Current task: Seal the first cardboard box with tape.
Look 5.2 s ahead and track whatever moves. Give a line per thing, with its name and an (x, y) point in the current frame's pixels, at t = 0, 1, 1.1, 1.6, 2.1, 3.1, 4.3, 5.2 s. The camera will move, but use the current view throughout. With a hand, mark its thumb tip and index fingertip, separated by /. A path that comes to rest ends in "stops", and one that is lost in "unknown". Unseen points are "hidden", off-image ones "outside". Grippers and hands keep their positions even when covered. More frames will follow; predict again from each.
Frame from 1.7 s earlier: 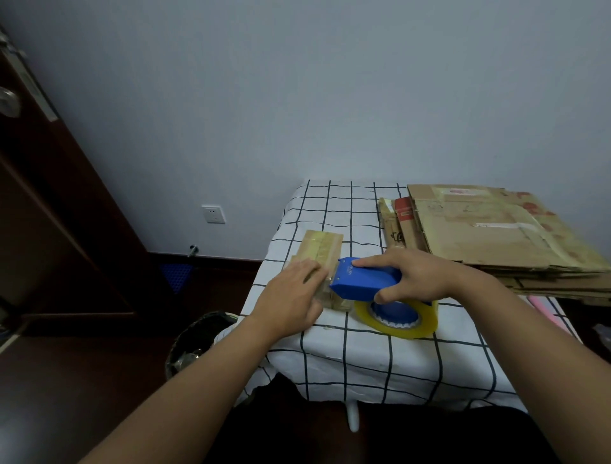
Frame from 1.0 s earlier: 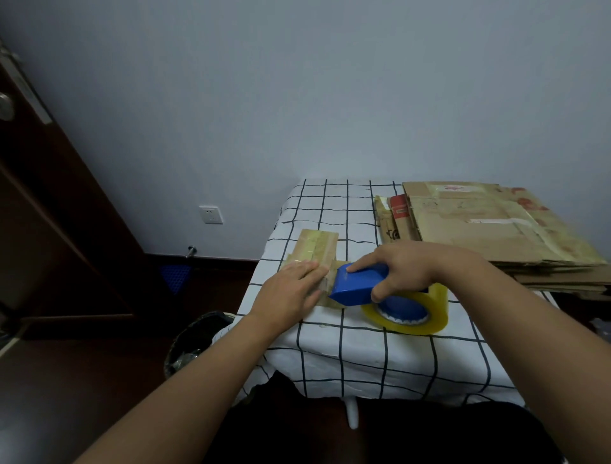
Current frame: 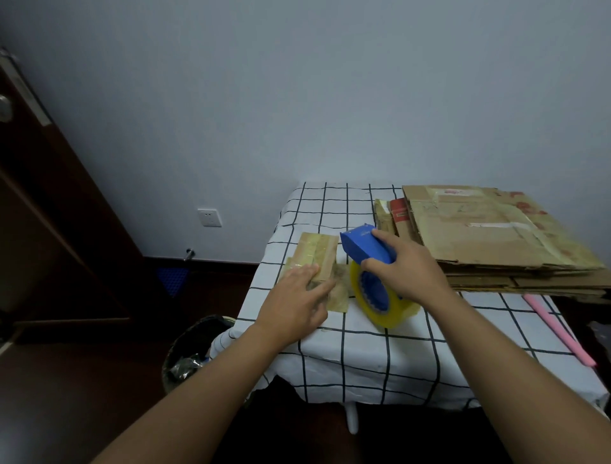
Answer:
left hand: (319, 308)/(329, 284) (304, 269)/(295, 263) (303, 270)/(295, 266) (298, 270)/(299, 274) (284, 268)/(297, 263) (287, 283)/(299, 269) (315, 278)/(299, 274) (335, 282)/(307, 273)
right hand: (365, 259)/(374, 227) (365, 267)/(376, 235) (365, 267)/(376, 235) (365, 269)/(378, 235) (365, 267)/(377, 235) (365, 270)/(378, 236) stops

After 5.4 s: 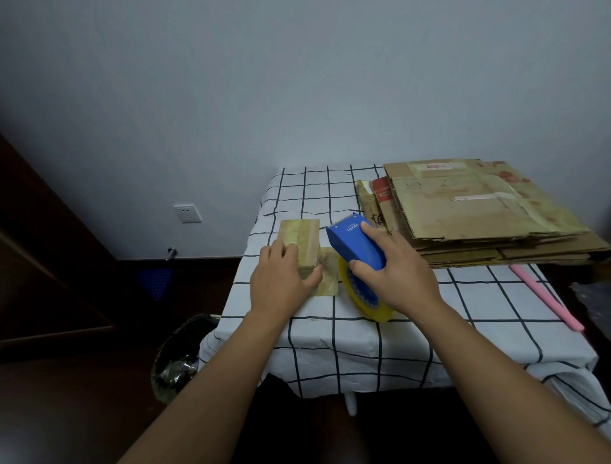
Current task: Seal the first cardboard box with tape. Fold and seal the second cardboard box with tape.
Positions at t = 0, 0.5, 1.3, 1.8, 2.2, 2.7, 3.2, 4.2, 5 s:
small cardboard box: (303, 253) (302, 252) (301, 255) (300, 253) (292, 236) (230, 231) (249, 224) (313, 234) (301, 204)
blue tape dispenser with yellow roll: (362, 264) (362, 265) (364, 264) (365, 264) (363, 264) (342, 258) (337, 283) (342, 292) (342, 292)
left hand: (320, 266)/(294, 263) (320, 262)/(295, 262) (279, 269)/(296, 254) (298, 283)/(303, 252) (301, 244)/(284, 235) (182, 252)/(205, 240) (206, 250)/(229, 239) (277, 198)/(285, 234) (245, 168)/(259, 173)
right hand: (354, 259)/(366, 220) (355, 259)/(366, 220) (354, 259)/(366, 221) (353, 259)/(366, 221) (355, 258)/(364, 221) (324, 278)/(341, 223) (324, 305)/(304, 278) (364, 210)/(362, 217) (342, 188)/(340, 199)

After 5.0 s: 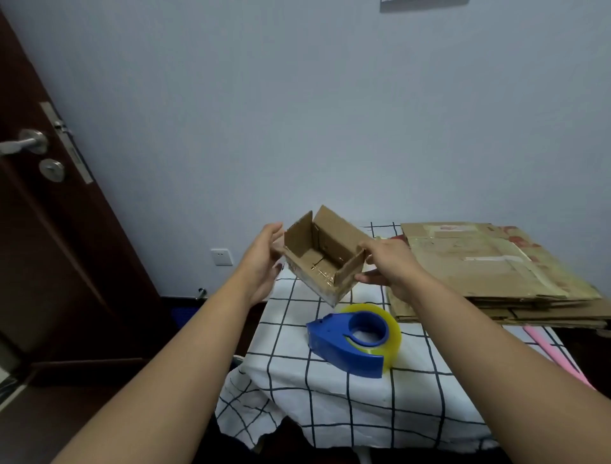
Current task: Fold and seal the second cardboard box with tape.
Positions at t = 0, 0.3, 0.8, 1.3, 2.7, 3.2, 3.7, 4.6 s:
small cardboard box: (325, 256) (323, 227) (308, 214) (306, 212) (309, 204) stops
larger cardboard box with white labels: (472, 261) (472, 261) (472, 261) (472, 261) (472, 261) (472, 261) (457, 264) (353, 235)
left hand: (282, 227)/(292, 230) (299, 218)/(305, 222) (297, 217)/(301, 217) (314, 228)/(302, 215) (346, 247)/(337, 230) (426, 290)/(418, 265) (441, 301)/(433, 274) (294, 249)/(258, 221)
right hand: (359, 246)/(357, 254) (349, 228)/(343, 231) (326, 212)/(317, 219) (312, 226)/(313, 218) (349, 247)/(352, 219) (452, 291)/(457, 257) (485, 293)/(476, 279) (392, 244)/(385, 236)

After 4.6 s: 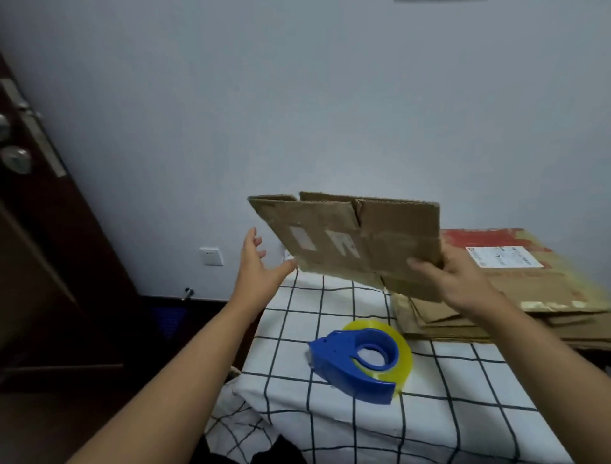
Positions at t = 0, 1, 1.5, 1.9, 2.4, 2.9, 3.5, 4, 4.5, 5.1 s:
larger cardboard box with white labels: (355, 241) (314, 255) (313, 262) (320, 269) (322, 270) (320, 272) (318, 273) (317, 273) (318, 279) (318, 279)
left hand: (295, 260)/(255, 227) (258, 249)/(243, 241) (278, 250)/(261, 232) (292, 257)/(267, 238) (278, 255)/(276, 254) (273, 252)/(268, 248) (272, 249)/(267, 231) (279, 250)/(253, 202) (289, 247)/(285, 238) (301, 268)/(287, 235)
right hand: (408, 260)/(401, 253) (351, 238)/(376, 223) (361, 216)/(358, 224) (371, 215)/(348, 224) (352, 240)/(353, 227) (352, 235)/(349, 233) (353, 244)/(365, 226) (344, 245)/(363, 198) (346, 239)/(344, 233) (344, 262)/(356, 230)

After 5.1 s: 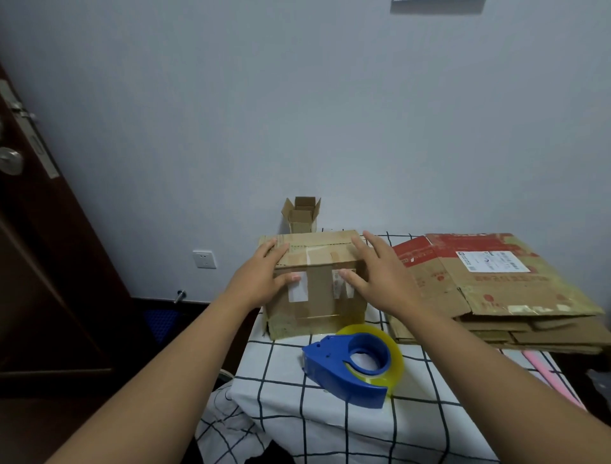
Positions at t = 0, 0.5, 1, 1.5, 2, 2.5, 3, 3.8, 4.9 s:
blue tape dispenser with yellow roll: (353, 365) (355, 368) (351, 364) (384, 301) (367, 236) (345, 254) (344, 264) (356, 238) (358, 250)
larger cardboard box with white labels: (315, 284) (295, 279) (278, 301) (289, 302) (340, 334) (337, 335) stops
left hand: (298, 273)/(284, 241) (280, 259)/(260, 234) (264, 280)/(238, 256) (276, 280)/(250, 253) (315, 308)/(304, 267) (299, 286)/(304, 272) (299, 261)/(299, 241) (281, 242)/(301, 237) (293, 247)/(309, 238)
right hand: (341, 269)/(353, 237) (336, 338)/(356, 326) (341, 389)/(356, 369) (378, 332)/(392, 321) (361, 268)/(375, 251) (352, 276)/(360, 259) (344, 286)/(353, 266) (366, 231)/(354, 196) (366, 249)/(352, 203)

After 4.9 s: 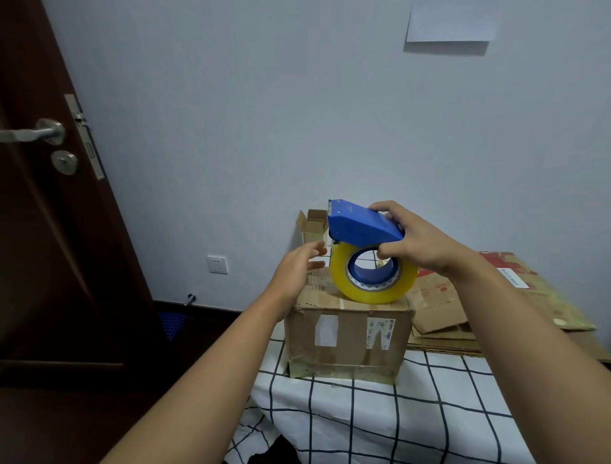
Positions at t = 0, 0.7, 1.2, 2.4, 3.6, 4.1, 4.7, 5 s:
blue tape dispenser with yellow roll: (370, 251) (376, 252) (376, 253) (371, 254) (358, 258) (368, 242) (387, 242) (390, 243)
left hand: (312, 248)/(325, 242) (324, 240)/(334, 239) (338, 241)/(341, 243) (328, 247)/(330, 248) (308, 244)/(316, 243) (294, 235)/(298, 231) (276, 235)/(283, 238) (284, 258)/(289, 256)
right hand: (376, 251)/(365, 212) (381, 254)/(370, 215) (383, 254)/(369, 216) (377, 256)/(364, 218) (339, 245)/(336, 213) (350, 230)/(340, 197) (365, 233)/(352, 202) (369, 234)/(354, 203)

